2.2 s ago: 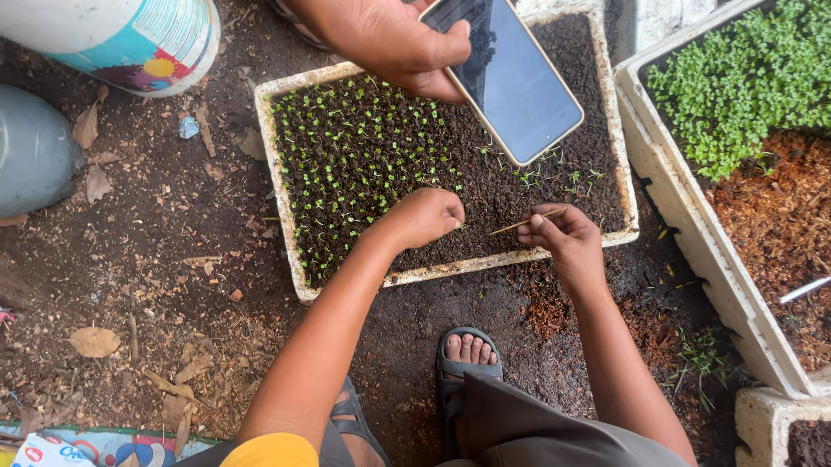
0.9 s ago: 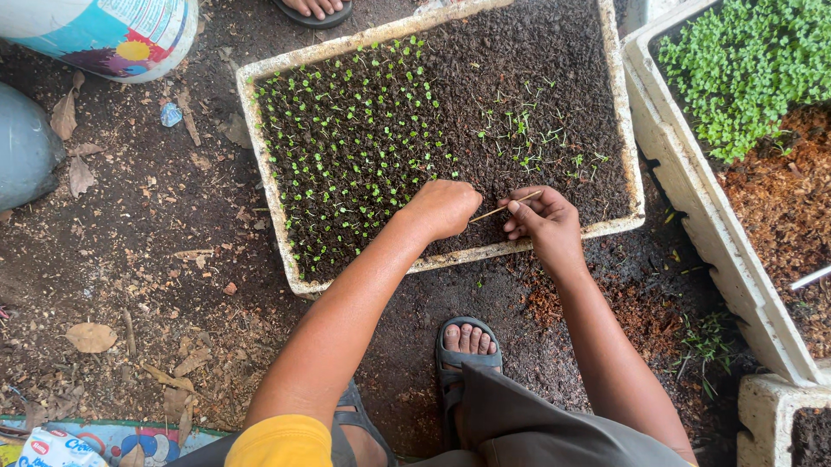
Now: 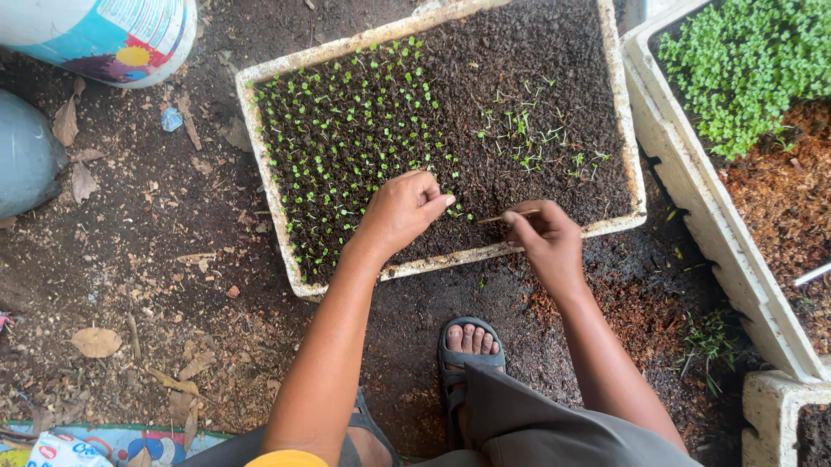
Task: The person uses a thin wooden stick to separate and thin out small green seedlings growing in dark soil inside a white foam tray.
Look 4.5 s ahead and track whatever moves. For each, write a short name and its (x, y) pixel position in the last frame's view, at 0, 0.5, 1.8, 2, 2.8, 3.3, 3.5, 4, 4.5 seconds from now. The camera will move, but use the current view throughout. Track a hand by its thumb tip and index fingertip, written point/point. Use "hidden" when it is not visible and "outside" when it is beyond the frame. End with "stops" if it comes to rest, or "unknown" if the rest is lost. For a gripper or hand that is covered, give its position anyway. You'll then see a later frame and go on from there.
thin wooden stick: (508, 215) (599, 185) (544, 205) (511, 212) (493, 212) (492, 215) (488, 217) (476, 222) (585, 193)
left hand: (443, 196)/(437, 206) (498, 179)/(508, 171) (438, 204)/(444, 200) (434, 224)/(443, 229) (449, 215)/(458, 221) (451, 215)/(460, 220) (445, 216)/(459, 220) (413, 229)/(420, 230) (457, 194)/(460, 189)
right hand: (513, 219)/(516, 213) (616, 187)/(622, 182) (559, 201)/(559, 195) (522, 208)/(525, 198) (499, 210)/(502, 201) (498, 212)/(501, 204) (494, 215)/(495, 207) (478, 225)/(480, 219) (601, 195)/(606, 189)

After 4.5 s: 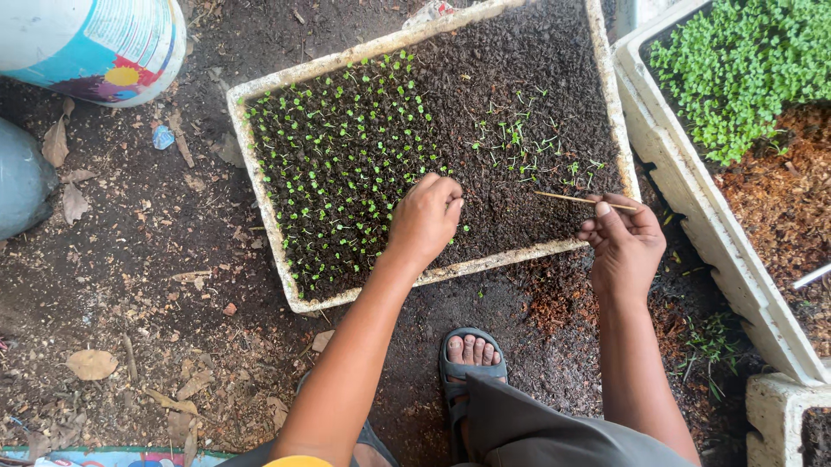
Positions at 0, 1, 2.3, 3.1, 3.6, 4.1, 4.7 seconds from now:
thin wooden stick: (584, 201) (538, 158) (550, 205) (501, 215) (475, 221) (464, 225) (467, 224)
small green seedling: hidden hidden (500, 209) (433, 221) hidden hidden hidden
left hand: (455, 205)/(458, 199) (490, 171)/(489, 161) (495, 221)/(497, 193) (422, 219)/(431, 217) (426, 241)/(430, 251) (430, 232)/(433, 243) (432, 230)/(435, 238)
right hand: (600, 203)/(605, 196) (549, 157)/(554, 149) (506, 215)/(507, 200) (568, 195)/(554, 188) (485, 215)/(482, 202) (470, 219)/(467, 209) (473, 216)/(472, 208)

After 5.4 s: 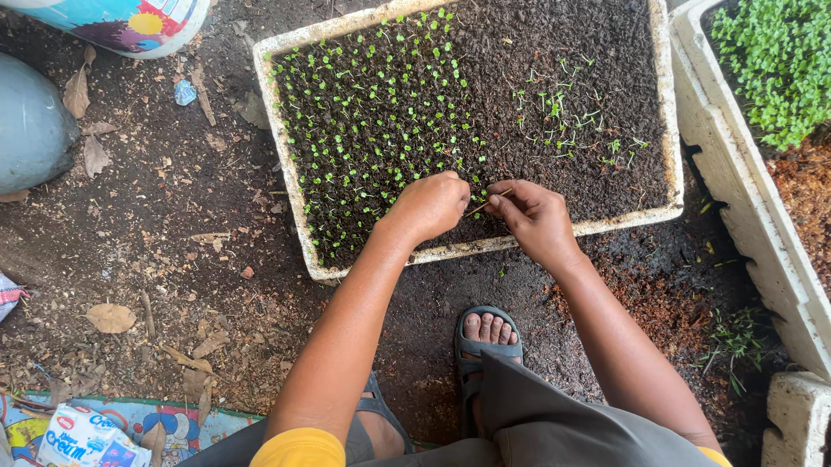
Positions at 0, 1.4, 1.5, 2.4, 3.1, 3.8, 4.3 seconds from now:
thin wooden stick: (487, 204) (620, 200) (630, 188) (580, 89) (624, 85) (509, 204) (491, 206)
small green seedling: hidden hidden hidden hidden (534, 119) (452, 234) hidden
left hand: (460, 197)/(464, 208) (498, 109)/(501, 98) (505, 112)/(509, 101) (526, 114)/(520, 97) (521, 120)/(526, 117) (441, 226)/(448, 231) (444, 218)/(447, 221)
right hand: (491, 199)/(489, 191) (613, 205)/(604, 202) (630, 184)/(618, 182) (593, 81)/(591, 76) (645, 84)/(642, 72) (523, 196)/(524, 186) (502, 201)/(501, 191)

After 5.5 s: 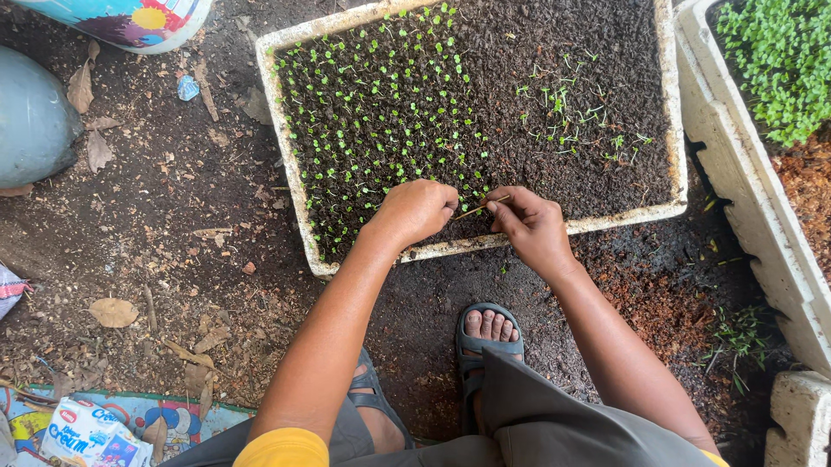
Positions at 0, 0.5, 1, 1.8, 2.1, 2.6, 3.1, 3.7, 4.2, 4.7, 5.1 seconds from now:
thin wooden stick: (480, 209) (476, 213) (609, 147) (574, 112) (599, 119) (610, 149) (590, 190) (531, 202) (489, 210) (475, 207) (474, 207)
small green seedling: hidden hidden hidden hidden hidden (561, 147) (550, 180) hidden hidden hidden hidden
left hand: (447, 207)/(449, 216) (432, 196)/(429, 209) (488, 153)/(493, 146) (518, 121)/(527, 117) (519, 113)/(524, 114) (553, 145)/(560, 136) (534, 182)/(542, 177) (417, 214)/(421, 211) (429, 225)/(431, 228) (427, 219)/(429, 222) (430, 216)/(431, 219)
right hand: (490, 207)/(488, 199) (486, 212)/(484, 204) (629, 150)/(631, 140) (594, 106)/(596, 101) (619, 115)/(621, 110) (598, 147)/(587, 125) (560, 190)/(564, 183) (572, 198)/(554, 196) (502, 203)/(496, 189) (482, 203)/(478, 192) (483, 202)/(480, 191)

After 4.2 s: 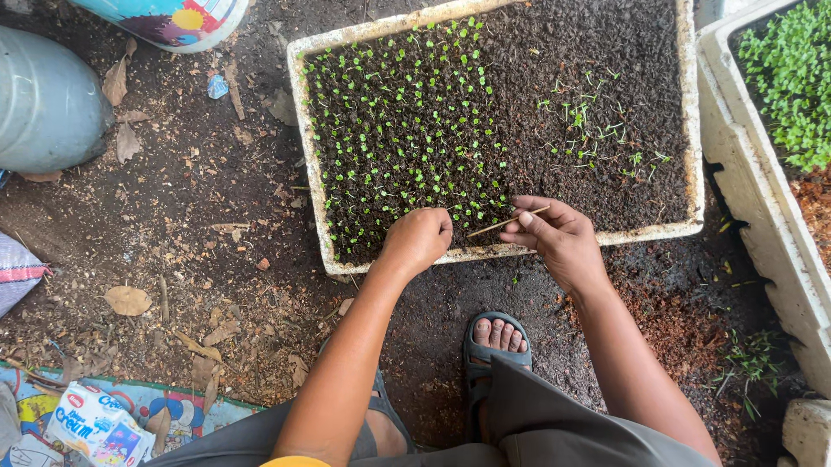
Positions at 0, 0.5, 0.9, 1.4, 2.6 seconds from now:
thin wooden stick: (506, 222) (492, 218) (491, 218) (485, 223) (582, 277)
left hand: (445, 233)/(447, 237) (444, 227)/(445, 230) (447, 225)/(447, 228) (448, 226)/(450, 227) (547, 164)/(555, 142)
right hand: (520, 215)/(515, 202) (499, 214)/(496, 203) (501, 213)/(498, 202) (492, 221)/(488, 212) (574, 294)/(569, 291)

